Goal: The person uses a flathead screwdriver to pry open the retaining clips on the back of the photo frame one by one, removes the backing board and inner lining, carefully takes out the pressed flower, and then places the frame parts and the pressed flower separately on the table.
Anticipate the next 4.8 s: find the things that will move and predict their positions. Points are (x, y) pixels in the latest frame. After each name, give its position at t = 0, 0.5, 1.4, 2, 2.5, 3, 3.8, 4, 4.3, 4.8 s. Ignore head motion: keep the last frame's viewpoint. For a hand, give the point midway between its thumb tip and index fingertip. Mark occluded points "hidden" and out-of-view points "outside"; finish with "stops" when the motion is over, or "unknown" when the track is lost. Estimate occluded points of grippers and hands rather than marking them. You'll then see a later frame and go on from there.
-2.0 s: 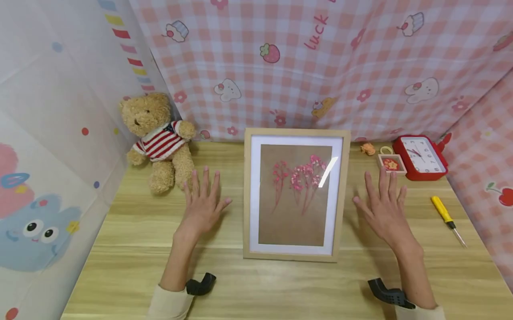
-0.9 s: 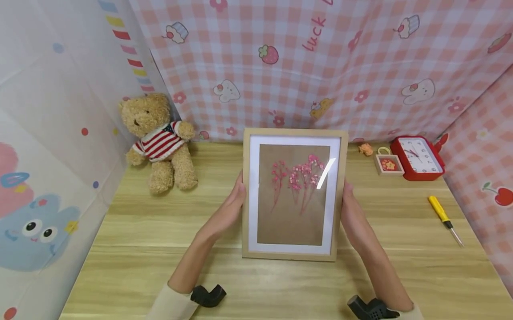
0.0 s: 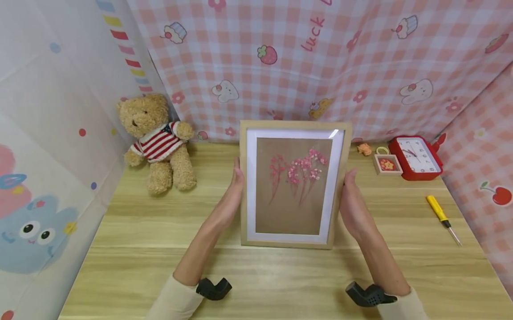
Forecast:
wooden photo frame: (291, 186) (289, 175) (292, 214) (284, 223) (282, 226) (280, 226) (279, 217) stops
left hand: (236, 160) (226, 156) (226, 179) (228, 187) (233, 193) (237, 194) (241, 188) stops
right hand: (341, 164) (345, 158) (332, 183) (326, 193) (323, 197) (317, 197) (309, 190) stops

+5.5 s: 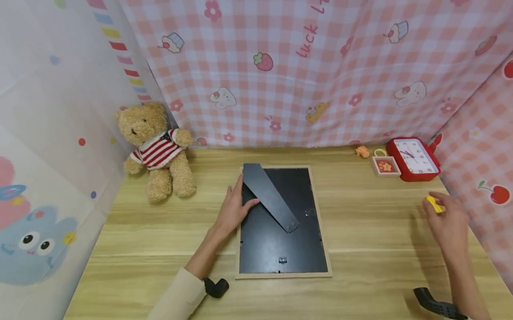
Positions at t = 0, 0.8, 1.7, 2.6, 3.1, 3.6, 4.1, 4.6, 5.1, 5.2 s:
yellow-handled flathead screwdriver: (442, 214) (441, 217) (362, 185) (305, 184) (283, 180) (267, 177) (260, 179) (256, 177) (249, 173) (247, 172)
right hand: (416, 196) (437, 221) (345, 184) (294, 184) (277, 180) (262, 178) (255, 180) (250, 178) (244, 177) (242, 177)

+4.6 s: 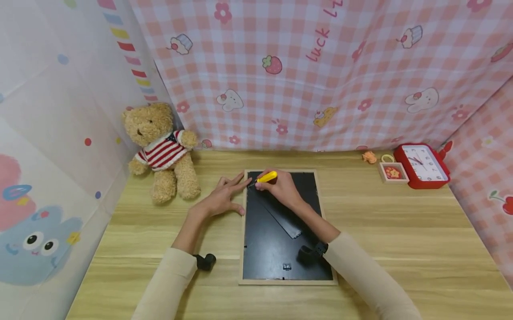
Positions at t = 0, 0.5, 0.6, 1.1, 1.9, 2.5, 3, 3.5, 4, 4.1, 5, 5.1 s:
yellow-handled flathead screwdriver: (261, 180) (255, 177) (253, 176) (249, 175) (290, 202) (294, 236) (281, 247) (274, 248) (268, 245) stops
left hand: (249, 194) (248, 194) (248, 194) (247, 194) (246, 196) (243, 231) (244, 237) stops
right hand: (255, 181) (249, 180) (247, 180) (244, 178) (285, 200) (288, 232) (276, 243) (269, 244) (263, 242) stops

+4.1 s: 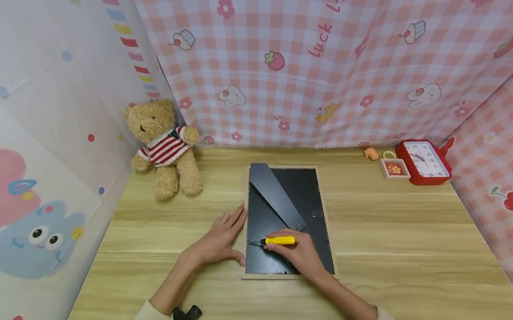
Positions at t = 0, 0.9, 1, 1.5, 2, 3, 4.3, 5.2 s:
wooden photo frame: (287, 220) (287, 220) (287, 220) (287, 220) (287, 220) (288, 220) (286, 209) (296, 196)
yellow-handled flathead screwdriver: (269, 241) (270, 240) (269, 239) (262, 232) (255, 230) (325, 164) (359, 203) (378, 216)
left hand: (245, 233) (246, 233) (246, 233) (246, 233) (246, 232) (251, 252) (230, 214) (243, 202)
right hand: (265, 238) (265, 237) (264, 236) (255, 232) (249, 231) (309, 163) (347, 205) (351, 209)

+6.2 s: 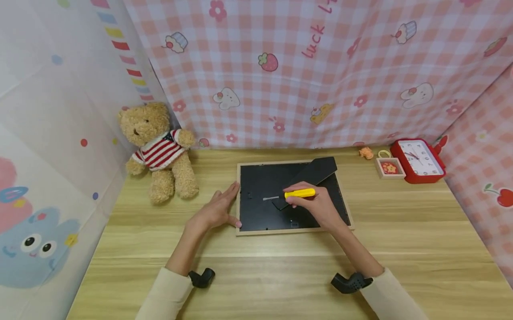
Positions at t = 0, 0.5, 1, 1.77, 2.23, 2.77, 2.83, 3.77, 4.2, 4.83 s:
wooden photo frame: (293, 196) (293, 196) (293, 196) (293, 196) (293, 196) (293, 196) (293, 196) (293, 197) (293, 197) (298, 218)
yellow-handled flathead screwdriver: (289, 196) (270, 187) (266, 181) (259, 186) (251, 184) (241, 182) (241, 183) (319, 163) (329, 164) (348, 192)
left hand: (240, 201) (240, 201) (240, 200) (240, 200) (240, 201) (240, 201) (240, 201) (244, 213) (239, 204) (234, 206)
right hand: (283, 194) (263, 186) (259, 181) (252, 186) (244, 185) (239, 184) (239, 185) (299, 160) (311, 167) (329, 195)

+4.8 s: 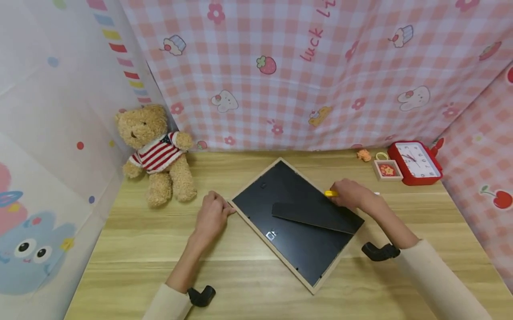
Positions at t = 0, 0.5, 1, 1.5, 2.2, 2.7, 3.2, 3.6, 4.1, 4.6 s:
yellow-handled flathead screwdriver: (346, 194) (351, 215) (346, 224) (342, 207) (282, 183) (274, 184) (269, 180) (266, 179) (265, 179) (255, 179)
left hand: (232, 209) (249, 197) (250, 194) (250, 191) (252, 197) stops
right hand: (327, 197) (335, 218) (329, 226) (324, 207) (277, 183) (269, 184) (261, 181) (260, 181) (258, 182) (252, 184)

